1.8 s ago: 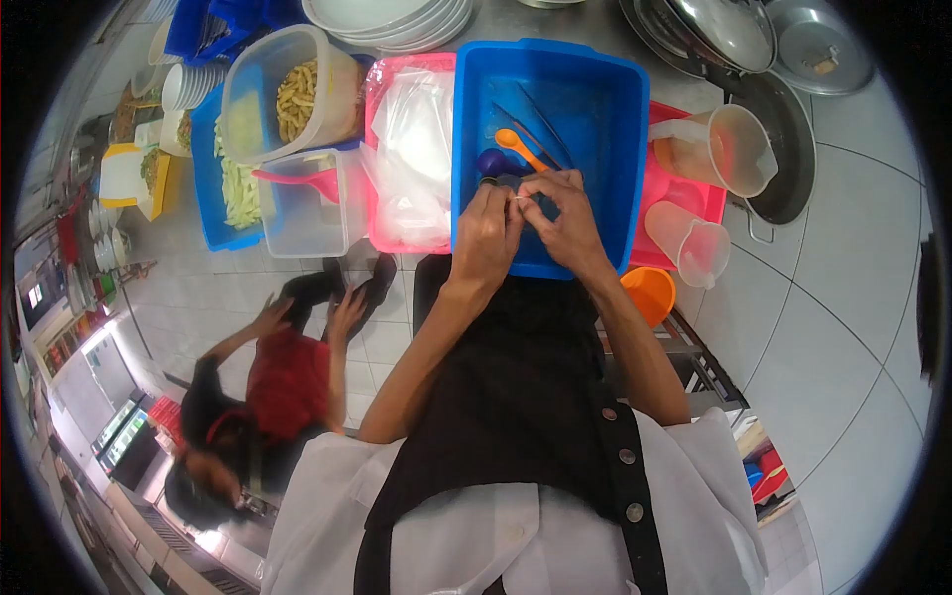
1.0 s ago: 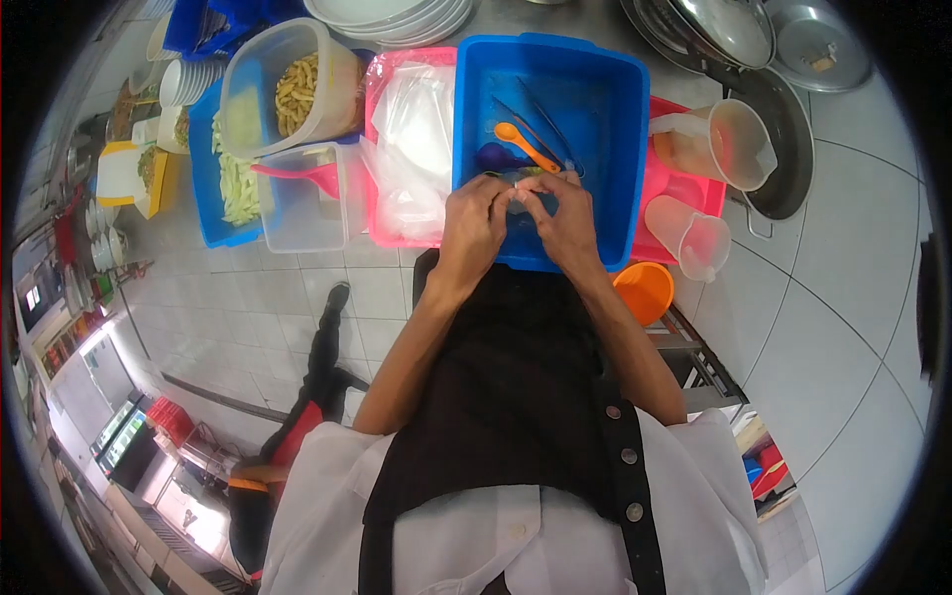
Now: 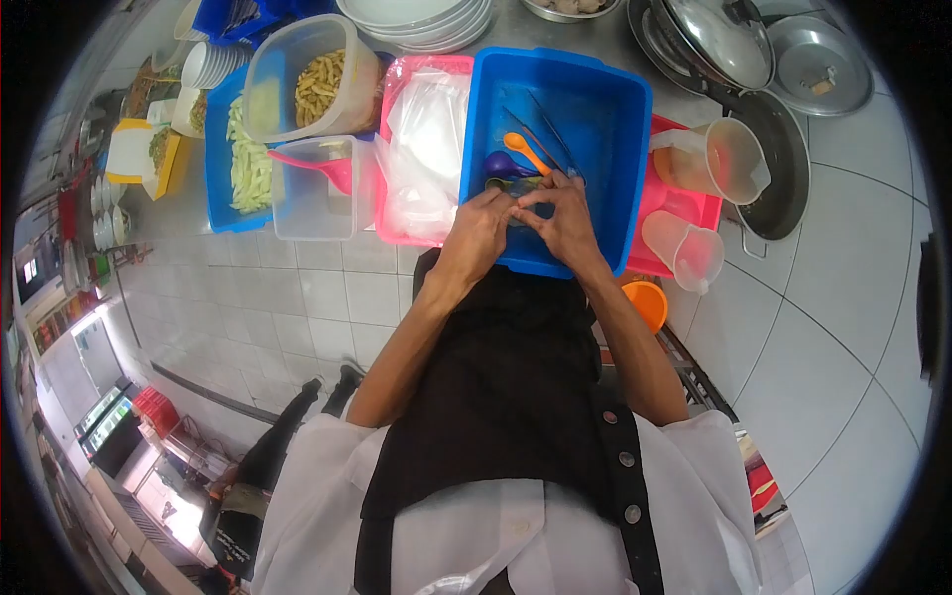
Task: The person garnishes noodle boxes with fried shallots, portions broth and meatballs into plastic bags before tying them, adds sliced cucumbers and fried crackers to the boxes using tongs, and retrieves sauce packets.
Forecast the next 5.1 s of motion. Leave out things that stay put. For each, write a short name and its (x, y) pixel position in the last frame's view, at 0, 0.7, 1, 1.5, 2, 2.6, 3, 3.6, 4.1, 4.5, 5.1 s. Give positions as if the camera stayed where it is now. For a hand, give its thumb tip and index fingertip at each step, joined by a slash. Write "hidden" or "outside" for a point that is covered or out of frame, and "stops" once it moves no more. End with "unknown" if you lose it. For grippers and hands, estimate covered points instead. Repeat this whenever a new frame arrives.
small clear bag of broth: (518, 211) (514, 202) (514, 201) (424, 254) hidden hidden hidden hidden hidden hidden hidden
clear plastic sheet: hidden hidden hidden (449, 132) (320, 228) (184, 189) (190, 117) (214, 109) (234, 113) (199, 112) (228, 108)
clear plastic sheet: hidden hidden hidden (415, 145) (251, 255) (147, 201) (122, 163) (146, 163) hidden hidden hidden
left hand: (511, 207)/(514, 204) (508, 211)/(509, 212) (469, 212)/(460, 202) (379, 226)/(357, 185) (226, 287)/(231, 270) (125, 203)/(124, 199) (95, 173)/(99, 170) (140, 118)/(153, 118) (180, 139)/(187, 111) (134, 119)/(145, 95) (171, 115)/(173, 101)
right hand: (515, 215)/(518, 200) (518, 216)/(520, 204) (531, 199)/(528, 188) (443, 122)/(443, 101) (212, 219)/(226, 222) (152, 176)/(156, 162) (183, 108)/(188, 104) (188, 91)/(202, 83) (188, 97)/(206, 86) (162, 107)/(164, 113) (201, 100)/(203, 95)

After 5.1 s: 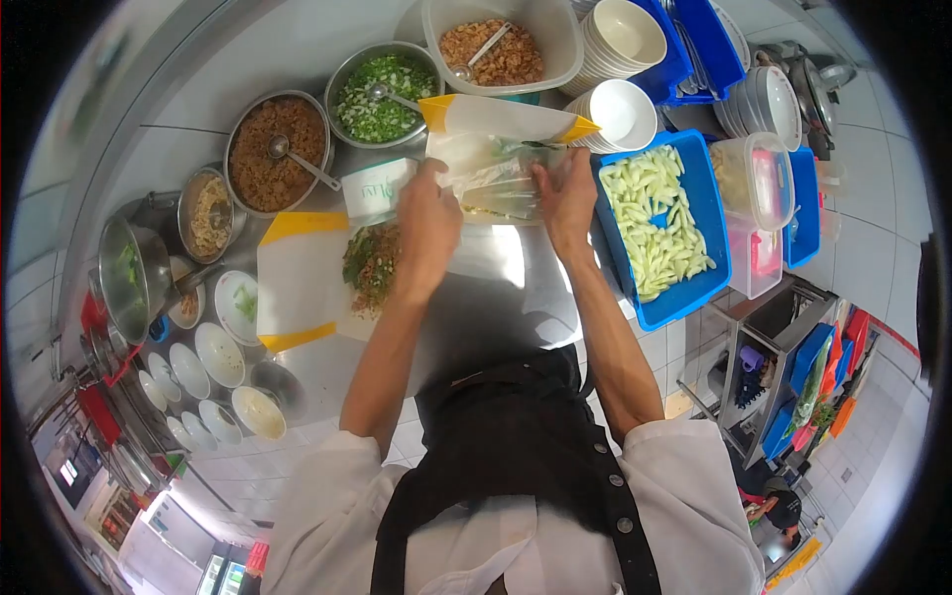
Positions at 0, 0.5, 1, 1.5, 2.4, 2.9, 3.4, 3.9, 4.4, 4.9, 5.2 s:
small clear bag of broth: hidden hidden hidden hidden hidden hidden (785, 225) (825, 268) (819, 294) (850, 267) (630, 220)
small clear bag of broth: hidden hidden hidden hidden hidden hidden (838, 255) (802, 252) (775, 250) (826, 287) (503, 376)
clear plastic sheet: hidden (457, 244) (354, 364) (374, 341) (376, 295) (381, 276) stops
left hand: (448, 192)/(447, 167) (457, 214)/(446, 183) (316, 346)/(322, 332) (323, 351)/(335, 348) (372, 330)/(346, 322) (383, 319)/(366, 307) (808, 245)/(814, 238) (777, 248)/(770, 240) (794, 251)/(790, 251) (841, 314)/(840, 312) (500, 391)/(505, 386)
right hand: (540, 166)/(566, 159) (508, 211)/(527, 167) (388, 374)/(378, 364) (381, 298)/(389, 291) (387, 244)/(368, 231) (785, 217)/(791, 205) (797, 211)/(797, 211) (842, 272)/(842, 270) (843, 304)/(841, 299) (878, 287)/(874, 278) (683, 203)/(673, 196)

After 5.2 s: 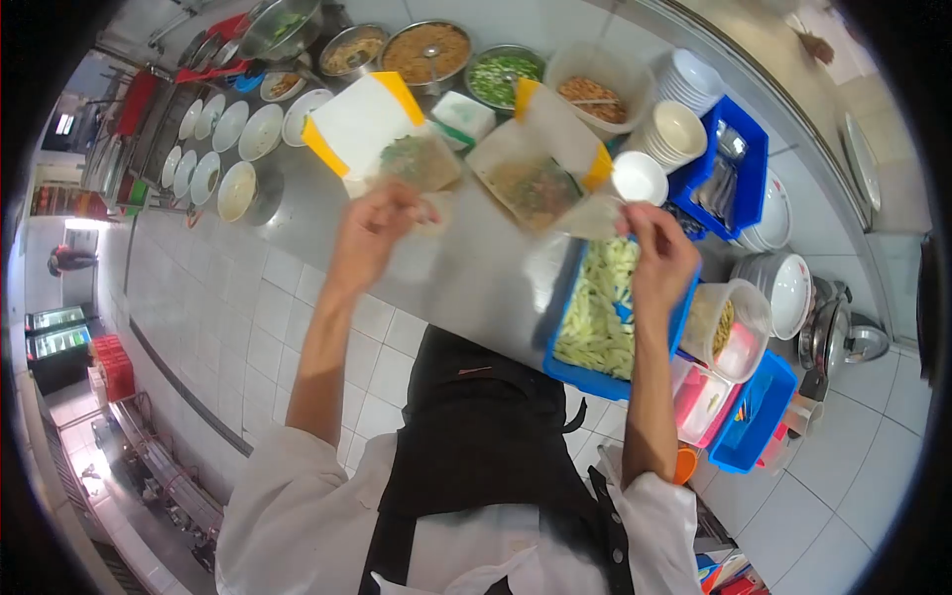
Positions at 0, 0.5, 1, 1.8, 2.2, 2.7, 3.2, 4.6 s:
small clear bag of broth: (592, 217) (504, 144) (494, 155) stops
small clear bag of broth: (427, 213) (340, 173) (364, 187) stops
metal tongs: hidden hidden (732, 415) (774, 420) (625, 335) (661, 323) (645, 309) (620, 286)
left hand: (417, 215)/(422, 217) (327, 153)/(327, 157) (298, 182)/(299, 182) (541, 324)/(536, 303) (536, 321)/(531, 302) (487, 268)/(483, 267) (497, 211)/(504, 224) (408, 261)/(409, 271)
right hand: (636, 212)/(632, 206) (499, 111)/(501, 102) (713, 418)/(715, 408) (763, 421)/(769, 420) (644, 345)/(654, 344) (653, 311)/(661, 308) (619, 283)/(626, 276) (597, 263)/(608, 256)

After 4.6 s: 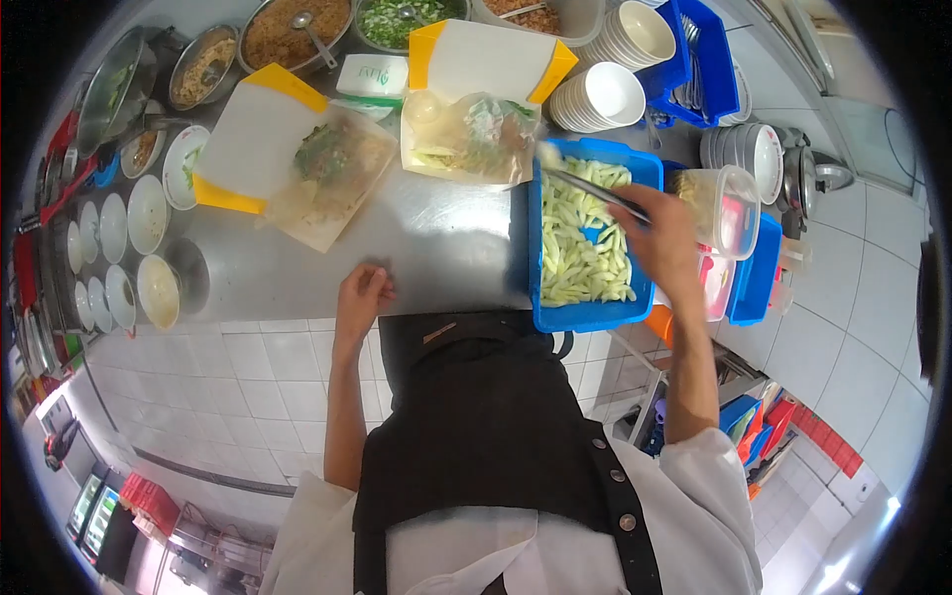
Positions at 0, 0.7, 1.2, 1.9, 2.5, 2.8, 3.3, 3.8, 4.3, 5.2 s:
metal tongs: (595, 190) (599, 191) (632, 205) (355, 207) (571, 198) (410, 215) (407, 196) (658, 260) (582, 254) (582, 254)
left hand: (380, 268)/(384, 275) (364, 300)/(364, 316) (304, 281)/(310, 284) (285, 251)/(289, 251) (309, 234)/(302, 227) (304, 254)/(306, 261) (286, 312)/(294, 314) (281, 140)/(290, 156) (465, 300)/(440, 304) (367, 372)/(372, 370)
right hand: (610, 206)/(615, 193) (598, 195)/(609, 190) (643, 219)/(647, 214) (350, 221)/(362, 207) (577, 217)/(587, 207) (416, 231)/(416, 204) (423, 209)/(428, 194) (667, 286)/(673, 281) (641, 53)/(650, 33) unknown

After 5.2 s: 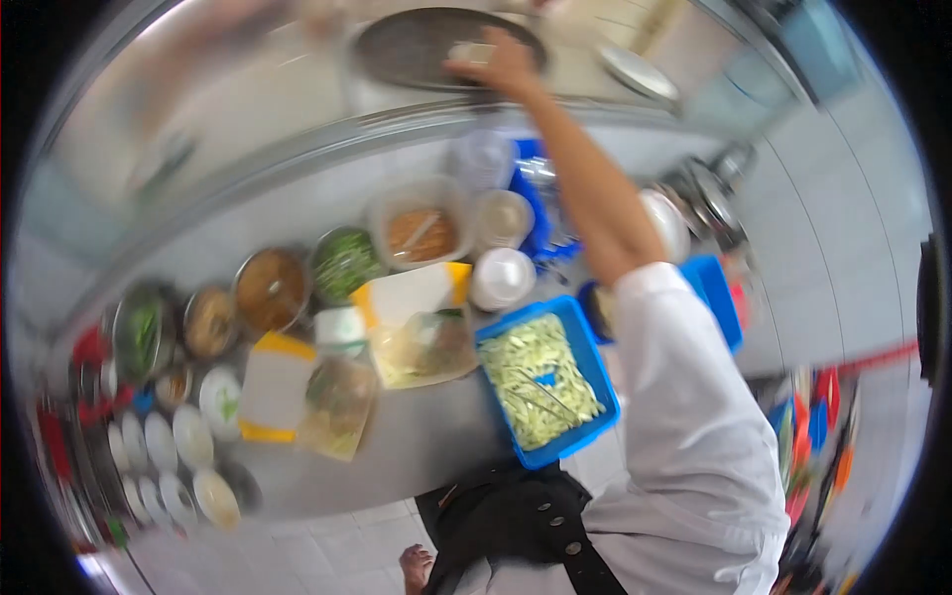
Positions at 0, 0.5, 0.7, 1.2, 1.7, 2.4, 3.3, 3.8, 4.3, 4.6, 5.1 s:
clear plastic measuring jug: hidden (751, 309) (742, 311) (755, 265) (718, 262) (766, 229) (635, 102) (617, 79) (610, 79) stops
small cream bowl: (472, 57) (553, 65) stops
left hand: (417, 546)/(421, 544) (412, 480)/(410, 482) (470, 447)/(465, 449) (592, 439)/(583, 443) (611, 495)/(605, 500) (599, 520)/(595, 522) (514, 524)/(517, 520) (529, 527)/(531, 524) (534, 527)/(535, 524) stops
right hand: (445, 70)/(488, 29) (762, 319)/(774, 312) (758, 319)/(762, 309) (767, 261)/(766, 261) (711, 249)/(710, 250) (783, 234)/(780, 230) (678, 93)/(669, 92) (639, 55)/(639, 59) (626, 50)/(627, 52) (622, 46)/(623, 48) (619, 41)/(623, 45)

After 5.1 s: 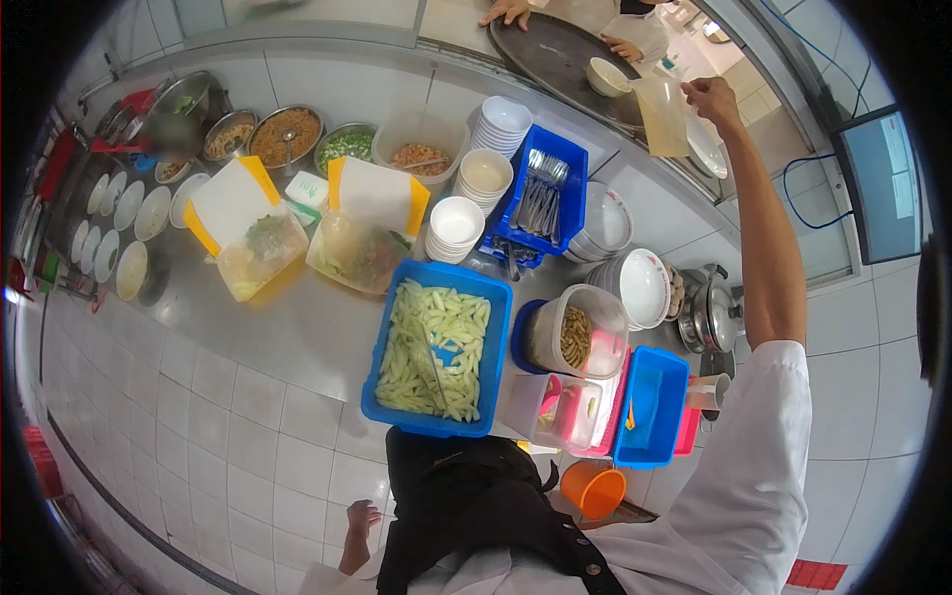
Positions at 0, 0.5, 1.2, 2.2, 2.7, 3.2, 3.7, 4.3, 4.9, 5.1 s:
metal tongs: (431, 372) (431, 372) (431, 372) (425, 359) (438, 346) (595, 344) (600, 338) (373, 265) (606, 337) (592, 333)
clear plastic measuring jug: (662, 116) (661, 115) (672, 128) (666, 399) stops
left hand: (366, 500)/(369, 498) (366, 498)/(369, 498) (354, 487)/(358, 487) (453, 388)/(437, 391) (442, 396)/(444, 388) (329, 324)/(329, 322) (269, 405)/(270, 410) (268, 412)/(271, 413) (280, 443)/(283, 443) (282, 438)/(285, 439)
right hand: (679, 83)/(684, 92) (674, 81)/(682, 91) (724, 129)/(716, 130) (677, 424)/(683, 424) (441, 382)/(443, 383) (607, 356)/(613, 348) (610, 345)/(610, 349) (391, 283)/(403, 275) (609, 346)/(612, 342) (600, 340)/(605, 338)

